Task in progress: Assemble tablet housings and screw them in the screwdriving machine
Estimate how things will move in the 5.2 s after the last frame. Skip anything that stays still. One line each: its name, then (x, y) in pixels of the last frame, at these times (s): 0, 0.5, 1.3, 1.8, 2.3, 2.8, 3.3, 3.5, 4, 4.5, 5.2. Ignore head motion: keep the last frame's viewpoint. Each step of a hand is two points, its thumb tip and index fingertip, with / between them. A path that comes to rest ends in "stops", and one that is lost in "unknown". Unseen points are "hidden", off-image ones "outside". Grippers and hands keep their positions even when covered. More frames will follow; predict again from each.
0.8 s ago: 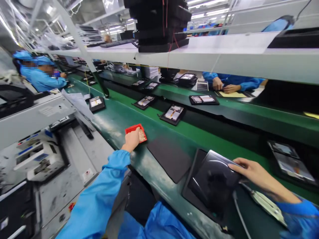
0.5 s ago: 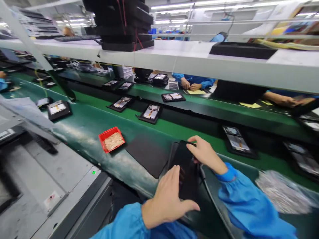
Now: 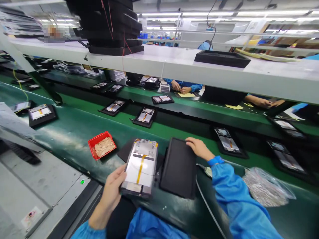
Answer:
tablet with open back and exposed battery: (141, 167) (132, 159) (129, 156) stops
shallow black tray: (179, 167) (163, 137) stops
left hand: (129, 172)/(132, 164) (127, 166)/(129, 160) (132, 171)/(136, 171) (131, 169)/(135, 171) (130, 171)/(134, 173) (129, 172)/(132, 175) (98, 148)/(98, 149) (95, 145)/(96, 145) (105, 165)/(110, 164) (131, 185)/(134, 175) (129, 187)/(135, 177)
right hand: (186, 141)/(184, 141) (155, 137)/(153, 136) (137, 166)/(140, 168) (132, 169)/(135, 167) (131, 170)/(134, 168) (131, 171)/(133, 168) (139, 161)/(139, 160) (142, 169)/(138, 169) (139, 178)/(132, 177) (141, 178)/(136, 176) (144, 178)/(136, 176)

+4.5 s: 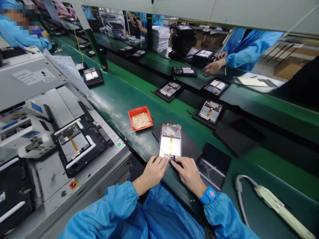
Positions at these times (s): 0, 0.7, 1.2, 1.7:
left hand: (164, 168)/(169, 159) (163, 168)/(169, 161) (170, 158)/(167, 157) (171, 158)/(167, 157)

